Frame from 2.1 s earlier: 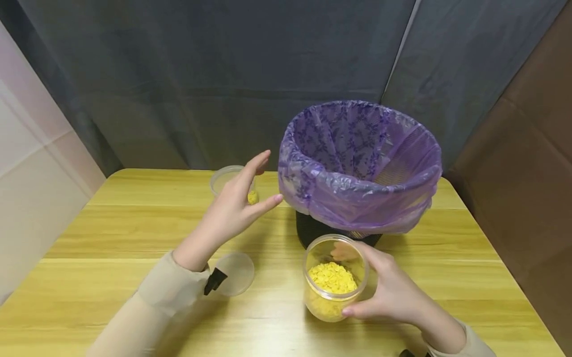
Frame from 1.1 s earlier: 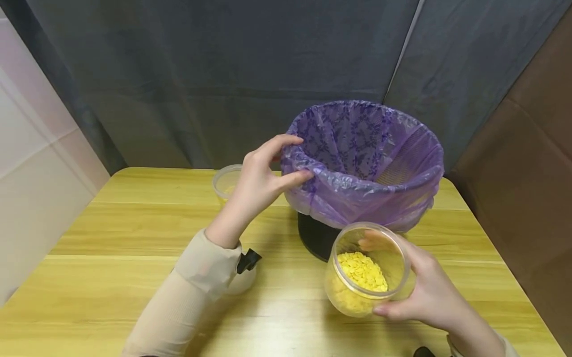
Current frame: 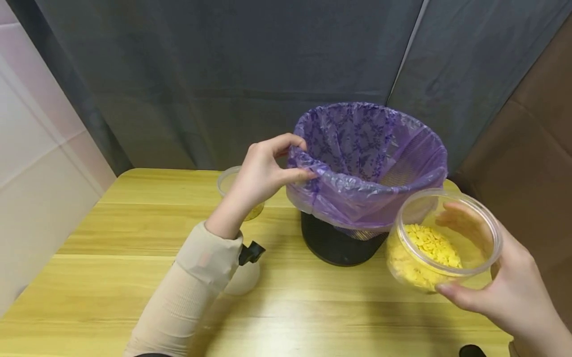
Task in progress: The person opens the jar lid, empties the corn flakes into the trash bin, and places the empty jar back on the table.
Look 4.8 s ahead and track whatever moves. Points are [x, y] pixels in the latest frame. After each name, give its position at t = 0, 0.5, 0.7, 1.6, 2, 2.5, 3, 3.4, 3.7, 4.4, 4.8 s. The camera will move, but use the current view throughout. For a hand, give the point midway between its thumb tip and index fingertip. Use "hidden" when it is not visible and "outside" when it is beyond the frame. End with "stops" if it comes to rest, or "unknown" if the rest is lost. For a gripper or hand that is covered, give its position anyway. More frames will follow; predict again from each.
clear plastic screw-top jar: [442, 243] [488, 208] [499, 193] [497, 128] [488, 116] [482, 110] [473, 108] [471, 105] [470, 102] [468, 100] [465, 99]
right hand: [429, 245] [469, 210] [482, 193] [481, 126] [472, 118] [471, 113] [469, 113] [466, 109] [463, 107] stops

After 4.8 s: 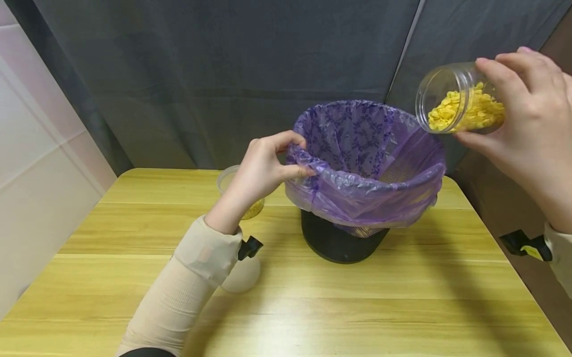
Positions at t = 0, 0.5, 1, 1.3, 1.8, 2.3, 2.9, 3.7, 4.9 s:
clear plastic screw-top jar: [463, 97] [463, 96] [462, 93] [457, 94] [459, 90] [457, 87] [454, 85] [451, 82] [439, 93]
right hand: [458, 104] [456, 101] [454, 103] [450, 104] [449, 101] [448, 100] [441, 99] [437, 95] [425, 102]

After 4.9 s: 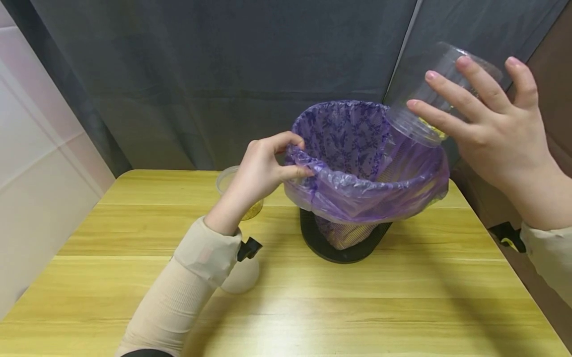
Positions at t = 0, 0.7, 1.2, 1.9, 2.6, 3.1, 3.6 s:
clear plastic screw-top jar: [442, 94] [431, 100] [426, 106] [420, 109] [423, 114] [425, 116] [415, 110]
right hand: [427, 103] [416, 109] [404, 118] [398, 120] [402, 124] [405, 127] [394, 121]

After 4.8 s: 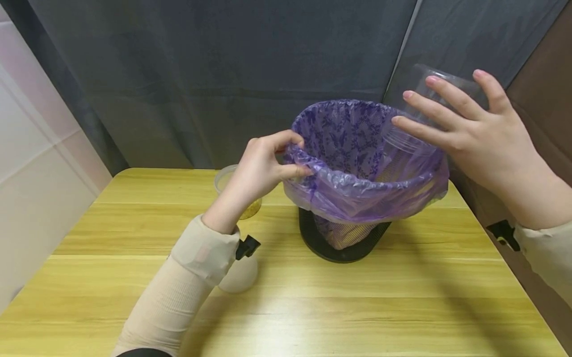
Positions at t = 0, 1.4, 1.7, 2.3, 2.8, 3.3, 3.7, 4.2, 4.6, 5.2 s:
clear plastic screw-top jar: [428, 110] [467, 95] [472, 100] [476, 111] [479, 124] [479, 141] [474, 156] [466, 174] [457, 185] [444, 199]
right hand: [407, 119] [454, 102] [459, 104] [467, 115] [467, 130] [465, 143] [459, 158] [450, 178] [444, 188] [432, 200]

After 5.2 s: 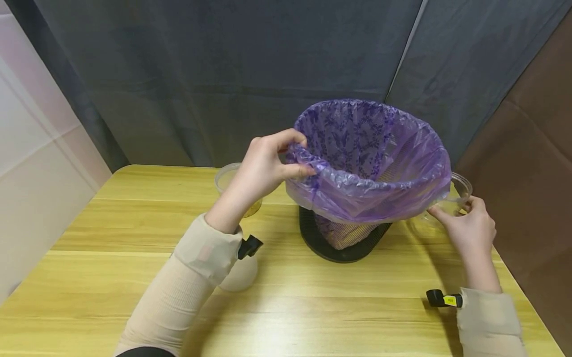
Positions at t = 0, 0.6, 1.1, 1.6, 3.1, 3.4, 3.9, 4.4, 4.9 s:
clear plastic screw-top jar: [445, 200] [436, 210] [431, 212] stops
left hand: [298, 162] [298, 162] [297, 161] [298, 162] [300, 159] [299, 154] [283, 151] [267, 157] [251, 165]
right hand: [433, 201] [426, 205] [418, 211] [415, 215] [419, 211] [424, 207] [437, 198] [452, 187] [465, 184]

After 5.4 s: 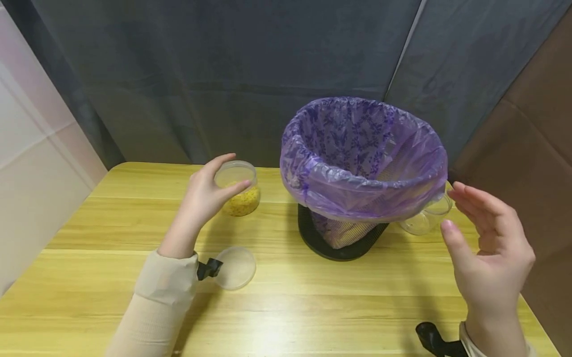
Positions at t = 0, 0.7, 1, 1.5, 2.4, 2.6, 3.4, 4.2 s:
right hand: [440, 203] [369, 228] [341, 228] [313, 220] [285, 221] [279, 224] [270, 222] [268, 218]

